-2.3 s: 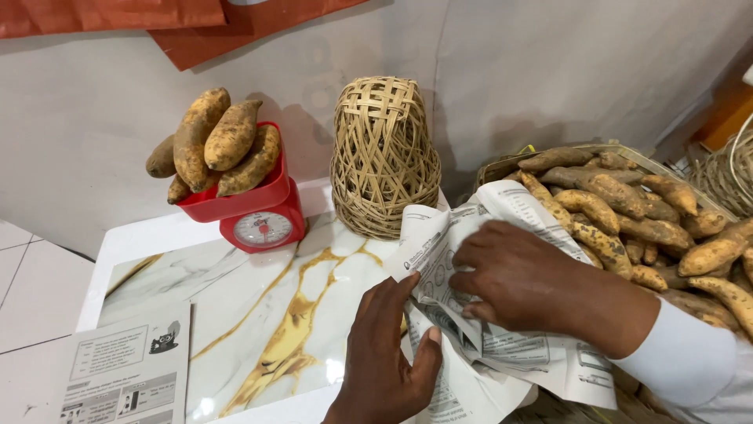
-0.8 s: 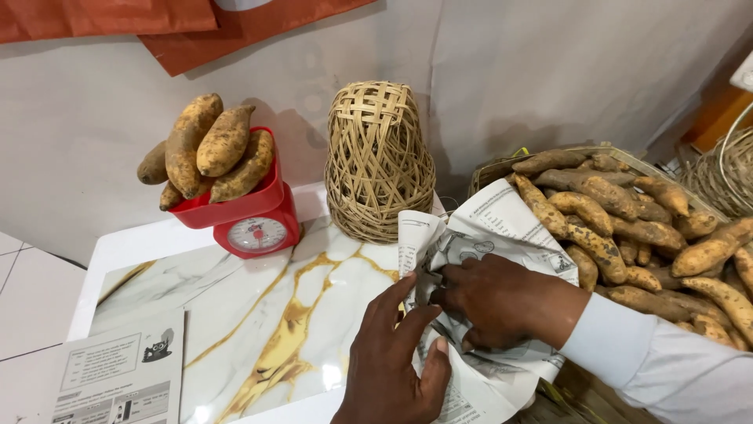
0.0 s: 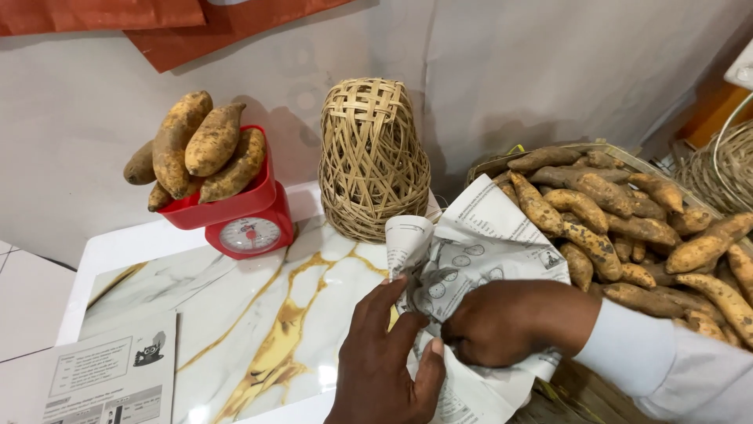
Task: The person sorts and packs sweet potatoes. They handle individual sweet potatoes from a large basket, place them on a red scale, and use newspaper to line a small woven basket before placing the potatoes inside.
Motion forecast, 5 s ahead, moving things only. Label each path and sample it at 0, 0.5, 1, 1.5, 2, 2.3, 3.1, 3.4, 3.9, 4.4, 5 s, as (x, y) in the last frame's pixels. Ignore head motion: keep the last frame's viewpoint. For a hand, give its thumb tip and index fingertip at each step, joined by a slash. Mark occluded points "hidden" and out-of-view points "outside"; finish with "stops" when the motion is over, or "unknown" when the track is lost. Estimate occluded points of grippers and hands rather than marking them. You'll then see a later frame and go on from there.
crumpled newspaper sheet: (476, 277) (479, 285) (478, 292) (478, 287) (466, 281) (466, 265) (471, 340) (469, 341) (468, 340) (457, 259) (421, 307)
left hand: (435, 343)/(426, 318) (440, 337)/(417, 336) (441, 336)/(419, 340) (463, 354)/(436, 349) (457, 349)/(432, 343) (451, 345)/(432, 345) (449, 344)/(425, 342) (447, 345)/(425, 343) (449, 345)/(424, 343) (441, 335)/(420, 335) outside
right hand: (455, 352)/(457, 348) (468, 369)/(484, 359) (468, 362)/(486, 354) (489, 364)/(469, 361) (469, 363)/(444, 348) (440, 340)/(410, 310) (434, 293)/(422, 288) (433, 288)/(428, 285) (430, 287)/(419, 280) (453, 326)/(445, 323) (457, 332)/(471, 332)

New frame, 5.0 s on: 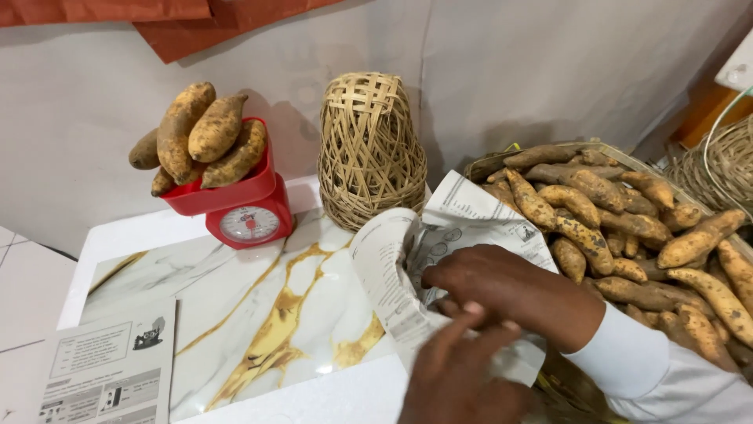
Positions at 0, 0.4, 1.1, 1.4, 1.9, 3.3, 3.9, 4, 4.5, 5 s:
crumpled newspaper sheet: (418, 289) (417, 301) (428, 252) (429, 264) (440, 280) (407, 283) stops
short plump sweet potato: (216, 127) (216, 127) (216, 127) (216, 127) (216, 127) (221, 140) stops
right hand: (453, 312)/(466, 311) (431, 301)/(437, 293) (437, 321)/(427, 298) (449, 312)/(450, 300) (384, 206)/(396, 204) (247, 126)/(221, 120) (251, 126)/(224, 117) (253, 125)/(224, 118) (247, 124)/(221, 116) (247, 122)/(222, 117)

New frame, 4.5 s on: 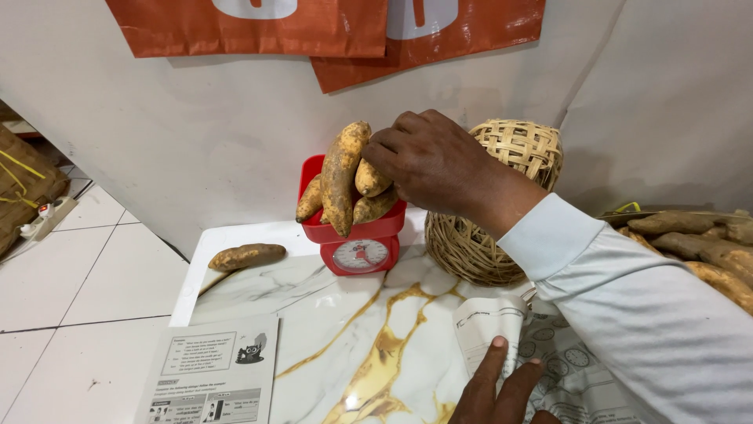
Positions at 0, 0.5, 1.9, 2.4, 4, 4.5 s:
crumpled newspaper sheet: (559, 365) (558, 365) (569, 370) (622, 387) (588, 354) (581, 357)
short plump sweet potato: (372, 177) (372, 176) (392, 172) (541, 210) (523, 363) (523, 363)
left hand: (526, 400)/(545, 378) (527, 404)/(540, 365) (547, 401)/(541, 423) (558, 414)/outside outside/(540, 415) (267, 263)/(260, 237)
right hand: (394, 162)/(374, 153) (395, 160)/(374, 153) (427, 163)/(394, 151) (546, 252)/(544, 196) outside unknown

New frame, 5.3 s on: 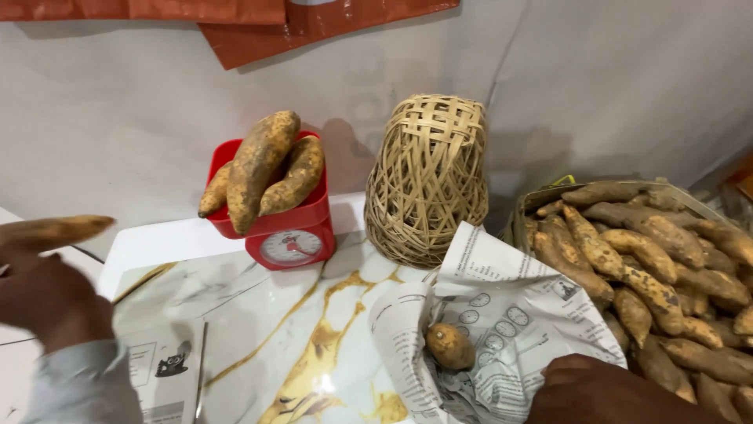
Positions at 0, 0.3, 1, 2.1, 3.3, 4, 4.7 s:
crumpled newspaper sheet: (500, 336) (498, 340) (524, 334) (499, 332) (479, 376) (514, 382) (494, 381)
slender brown sweet potato: (41, 233) (230, 275) (500, 333) (482, 324) stops
large long sweet potato: (258, 168) (258, 168) (258, 168) (258, 168) (241, 159) (551, 331) (517, 368)
left hand: (39, 258)/(36, 232) (198, 288)/(193, 259) (491, 346)/(488, 314) (412, 326)/(393, 287) (411, 364)/(394, 312) (419, 386)/(410, 314) (425, 391)/(419, 320)
right hand: outside outside outside outside/(500, 401) (297, 127)/(262, 112) (568, 357)/(530, 299) (523, 383)/(528, 345)

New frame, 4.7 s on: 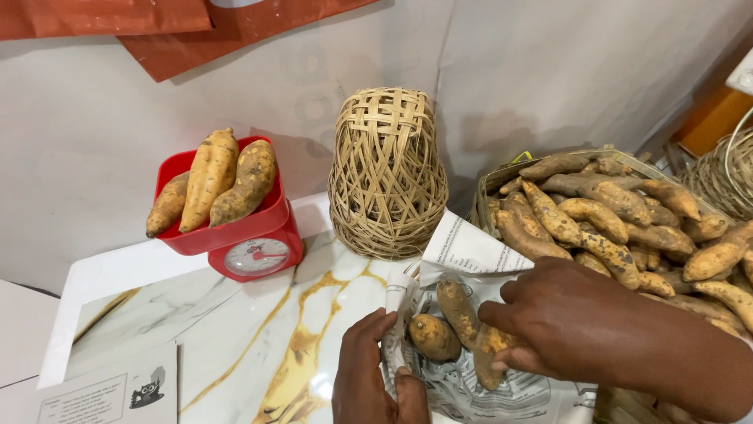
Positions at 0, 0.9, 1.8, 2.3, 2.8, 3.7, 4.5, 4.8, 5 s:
crumpled newspaper sheet: (471, 367) (474, 359) (405, 301) (404, 305) (406, 302) (482, 282) (480, 289) stops
large long sweet potato: (494, 350) (500, 342) (479, 364) stops
curved mottled sweet potato: (248, 183) (248, 183) (239, 195) (231, 203) (229, 170) (452, 357) (427, 363) (437, 368) (437, 368)
right hand: (501, 363)/(503, 326) (513, 331)/(516, 300) (256, 218)/(234, 174) (245, 214)/(218, 192) (242, 184)/(221, 155) (449, 362)/(457, 341) (444, 380)/(405, 337) (439, 370)/(433, 340) (441, 379)/(436, 343)

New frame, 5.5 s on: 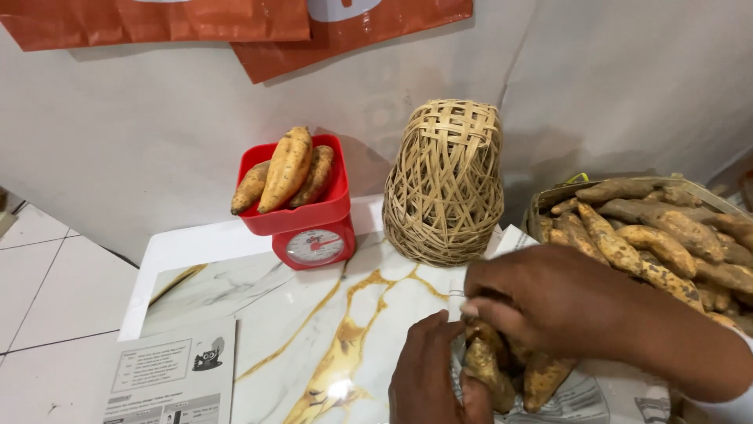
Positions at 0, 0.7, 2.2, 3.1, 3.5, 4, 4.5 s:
crumpled newspaper sheet: (565, 400) hidden (543, 303) (553, 319) stops
pale orange tapered sweet potato: (286, 168) (274, 185) (539, 403) outside outside (523, 423) (501, 411)
left hand: (473, 385)/(461, 324) (469, 371)/(462, 337) (462, 373)/(454, 326) (462, 388)/(454, 328) (462, 382)/(455, 327) stops
right hand: (470, 311)/(473, 307) (297, 166)/(277, 170) outside/(544, 398) outside outside/(529, 416) outside/(524, 416) outside/(506, 401)

